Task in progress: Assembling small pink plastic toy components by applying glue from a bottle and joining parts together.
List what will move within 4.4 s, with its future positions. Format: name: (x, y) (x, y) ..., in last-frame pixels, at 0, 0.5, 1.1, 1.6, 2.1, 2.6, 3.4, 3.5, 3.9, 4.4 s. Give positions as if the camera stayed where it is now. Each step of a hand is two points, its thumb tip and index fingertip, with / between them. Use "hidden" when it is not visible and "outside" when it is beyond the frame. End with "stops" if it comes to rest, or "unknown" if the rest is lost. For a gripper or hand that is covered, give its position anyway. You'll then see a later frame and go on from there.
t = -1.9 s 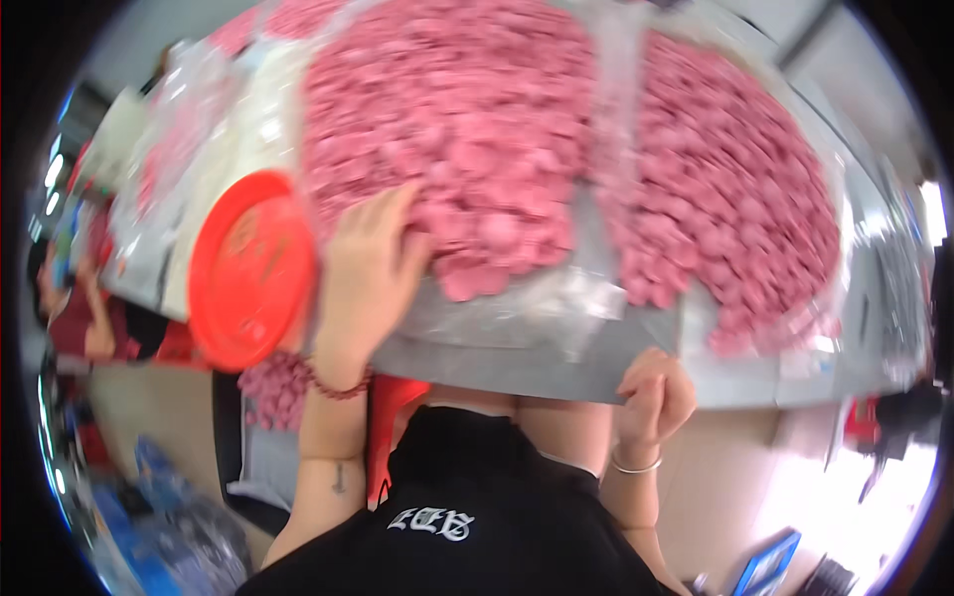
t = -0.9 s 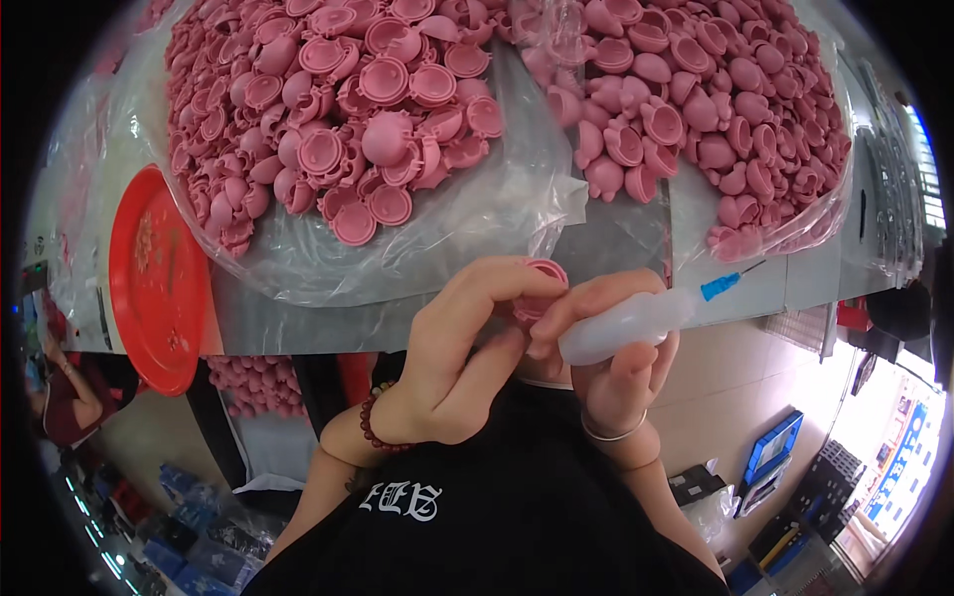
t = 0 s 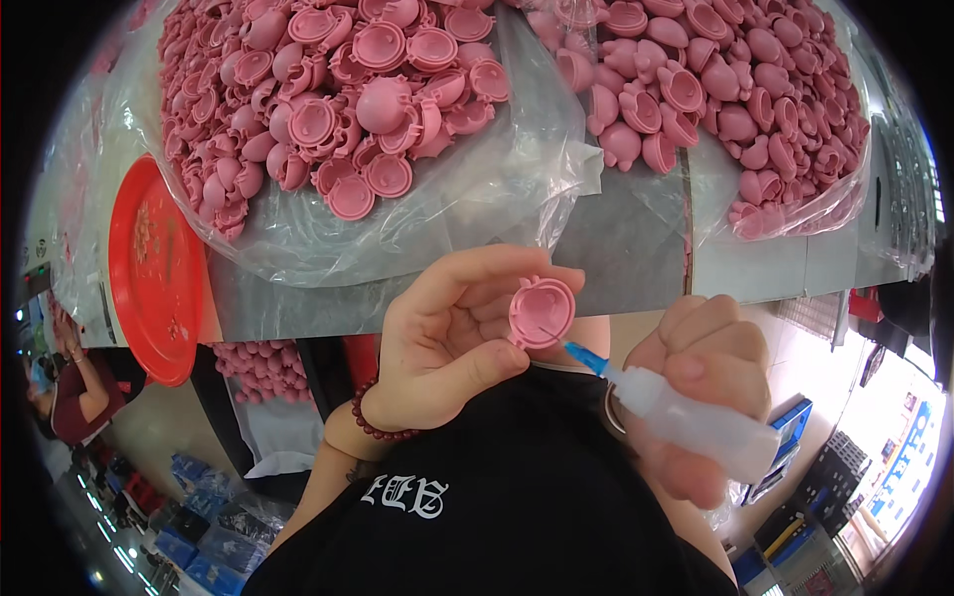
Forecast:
glue bottle with blue needle tip: (695, 423) (695, 429) (700, 396) (681, 413) (838, 264) (834, 252) stops
pink round-rimmed toy half shell: (541, 311) (552, 318) (548, 323) (532, 299) (532, 304) (541, 309) (551, 287) (557, 291) (564, 309) (577, 294)
pink domed toy half with ears: (659, 152) (659, 152) (659, 152) (659, 152) (659, 152) (659, 152) (628, 258) (637, 277) (590, 308) (592, 292)
left hand: (526, 351)/(516, 233) (544, 360)/(535, 250) (548, 375)/(540, 264) (516, 351)/(518, 252) (503, 343)/(527, 231) (503, 355)/(529, 251) (537, 339)/(542, 240) (547, 336)/(550, 245) (560, 352)/(563, 267) (574, 331)/(574, 242)
right hand: (682, 533)/(680, 363) (668, 538)/(655, 361) (675, 506)/(694, 336) (655, 508)/(653, 364) (831, 257)/(851, 268) (657, 178)/(680, 171) (640, 287)/(647, 237) (630, 302)/(646, 249) (579, 340)/(600, 271) (583, 301)/(608, 262)

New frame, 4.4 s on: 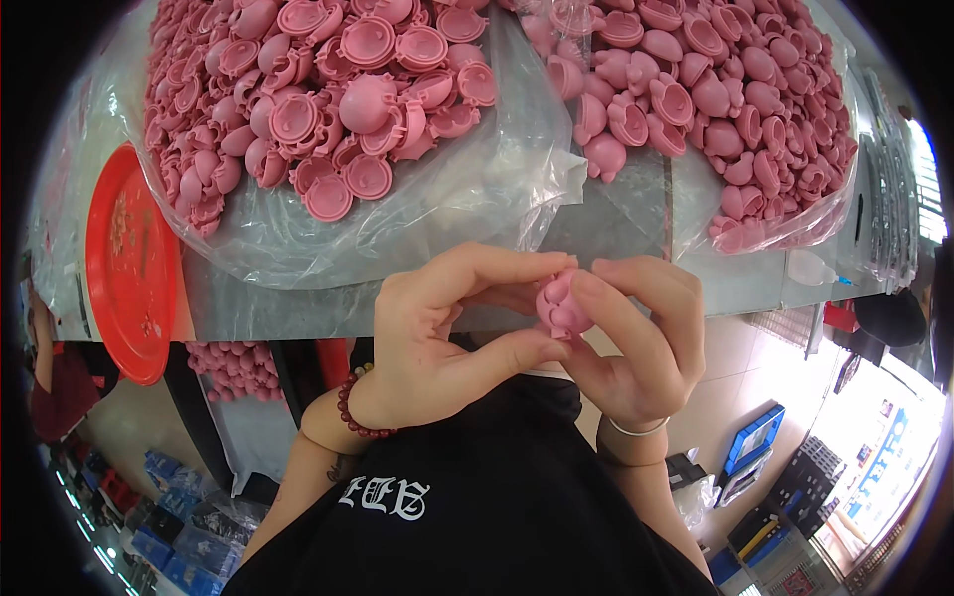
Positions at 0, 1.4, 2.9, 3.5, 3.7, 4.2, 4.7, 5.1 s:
glue bottle with blue needle tip: (811, 270) (811, 270) (824, 325) (792, 325) (766, 330) (679, 377) (654, 343) (702, 404)
pink round-rimmed toy half shell: (553, 305) (570, 328) (142, 250) (111, 248) stops
pink domed toy half with ears: (568, 304) (581, 328) (143, 250) (111, 248) stops
pink round-rimmed toy half shell: (328, 198) (328, 198) (328, 198) (328, 198) (321, 198) (498, 346) (538, 326) (529, 305)
left hand: (549, 342)/(552, 254) (547, 338)/(559, 304) (190, 287)/(163, 246) (322, 218)/(308, 201) (336, 220)/(319, 202) (492, 387)/(461, 339) (537, 376)/(560, 276) (526, 350)/(517, 231)
right hand: (558, 311)/(586, 276) (592, 349)/(591, 313) (832, 333)/(832, 304) (803, 341)/(799, 280) (780, 351)/(772, 281) (709, 416)/(658, 328) (678, 384)/(630, 284) (686, 494)/(700, 343)

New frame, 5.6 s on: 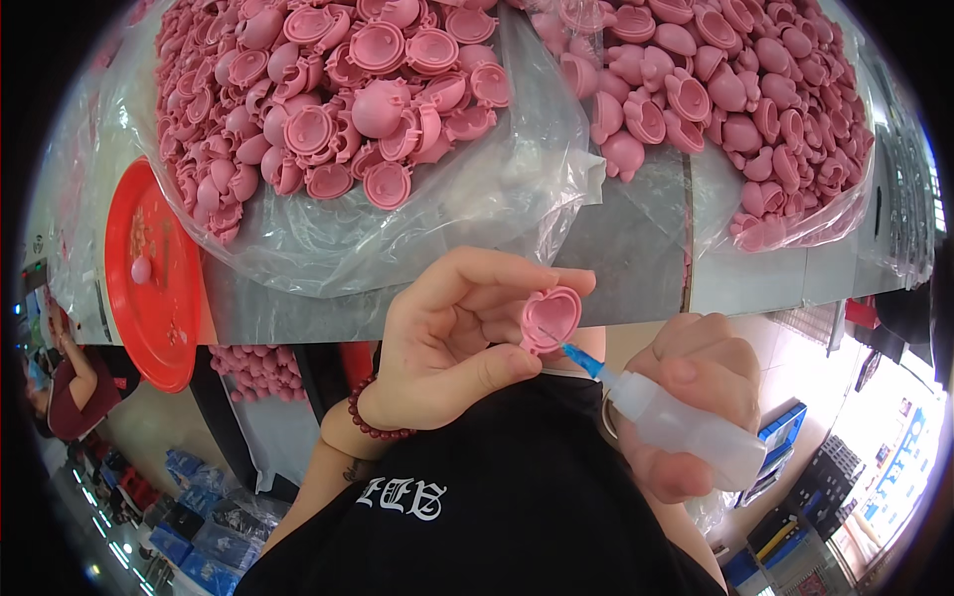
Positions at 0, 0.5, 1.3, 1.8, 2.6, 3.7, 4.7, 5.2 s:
glue bottle with blue needle tip: (686, 426) (703, 412) (679, 426) (835, 275) (831, 267) stops
pink round-rimmed toy half shell: (550, 319) (553, 329) (536, 311) (533, 320) (535, 357) (565, 319) (582, 330) (601, 352)
pink domed toy half with ears: (747, 232) (747, 232) (747, 232) (747, 232) (760, 234) (592, 316) (599, 328) (614, 350)
left hand: (531, 360)/(544, 271) (547, 386)/(539, 281) (523, 361)/(520, 279) (497, 365)/(520, 255) (498, 401)/(497, 289) (557, 358)/(565, 278) (582, 365)/(587, 298) (575, 381)/(581, 327)
right hand: (647, 508)/(665, 365) (697, 507)/(691, 340) (680, 506)/(654, 365) (830, 272)/(847, 278) (739, 243)/(754, 231) (574, 356)/(611, 299) (567, 363)/(597, 311) (613, 382)/(610, 330)

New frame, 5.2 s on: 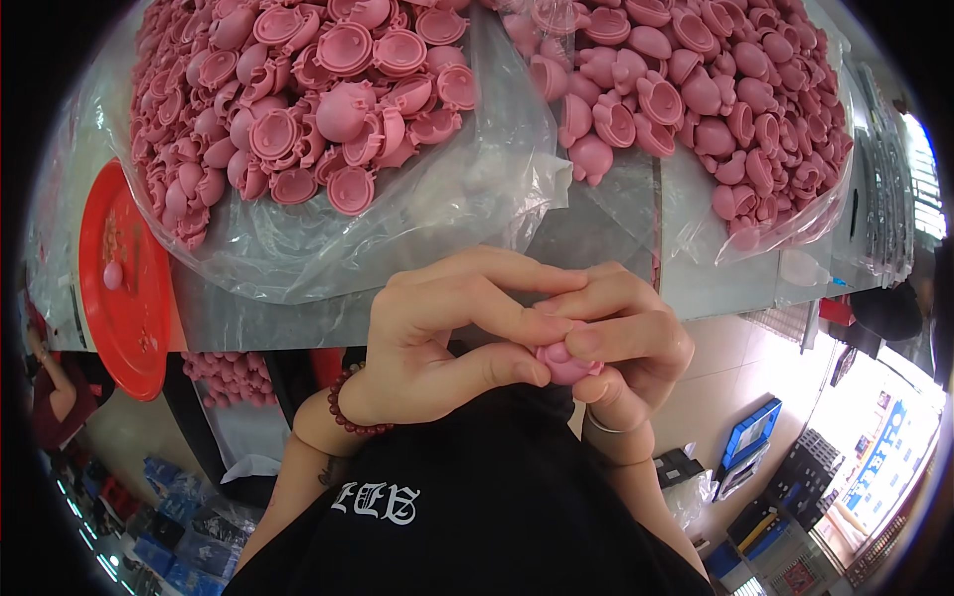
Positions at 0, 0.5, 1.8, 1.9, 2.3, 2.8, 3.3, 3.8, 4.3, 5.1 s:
glue bottle with blue needle tip: (803, 268) (803, 268) (803, 268) (803, 268) (803, 268) (803, 268) (803, 268) (803, 268) (801, 266) (585, 378)
pink round-rimmed toy half shell: (562, 359) (566, 361) (474, 320) (468, 315) (474, 313) (461, 318) (461, 337) (190, 342) (145, 302) (110, 263)
pink domed toy half with ears: (572, 359) (574, 358) (472, 320) (468, 315) (470, 313) (457, 319) (454, 339) (196, 340) (149, 302) (110, 263)
small white tissue: (552, 182) (552, 182) (552, 182) (552, 182) (561, 273) (466, 284) (602, 233) (556, 223) stops
pink round-rimmed toy half shell: (273, 133) (273, 133) (273, 133) (273, 133) (273, 133) (273, 133) (273, 133) (273, 133) (273, 133) (464, 324)
left hand: (537, 388)/(542, 333) (559, 405)/(573, 311) (504, 354)/(482, 280) (497, 348)/(472, 275) (500, 337)/(478, 275) (496, 326)/(478, 279) (497, 390)/(466, 299) (232, 327)/(213, 294) (177, 239)/(161, 224) (469, 329)/(505, 275)
right hand: (575, 389)/(572, 337) (562, 414)/(628, 298) (595, 235)/(620, 188) (553, 222)/(569, 171) (599, 283)/(609, 273) (523, 324)/(509, 302) (626, 273)/(619, 255) (617, 267)/(655, 233) (800, 271)/(827, 288) (617, 430)/(551, 322)

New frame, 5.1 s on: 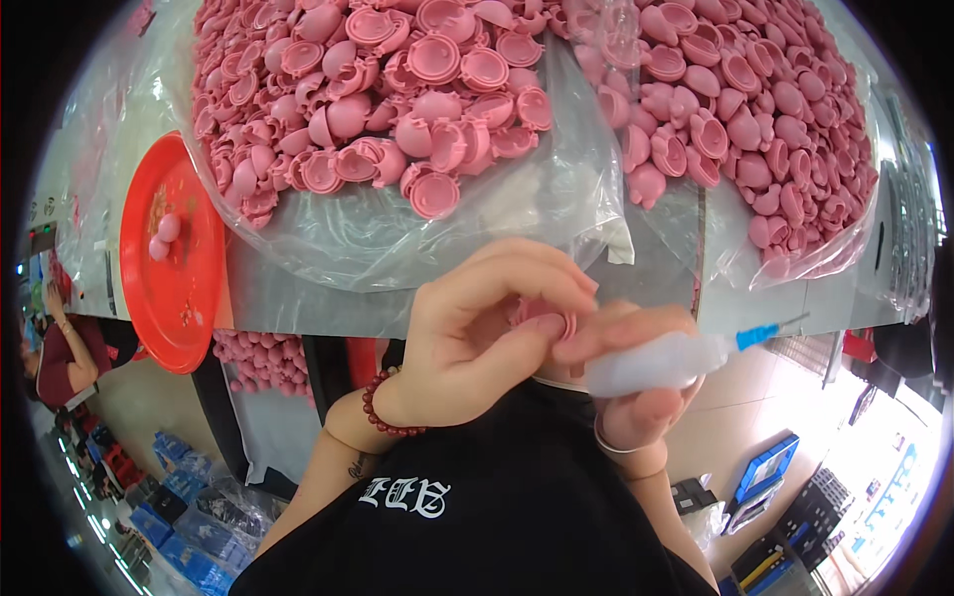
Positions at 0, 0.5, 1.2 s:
glue bottle with blue needle tip: (659, 364) (739, 382) (702, 415)
pink round-rimmed toy half shell: (546, 319) (586, 320) (584, 324)
left hand: (542, 326)/(581, 280) (569, 365)/(580, 272) (563, 363)/(577, 289)
right hand: (670, 421)/(617, 325) (714, 467)/(741, 339) (663, 523)/(680, 377)

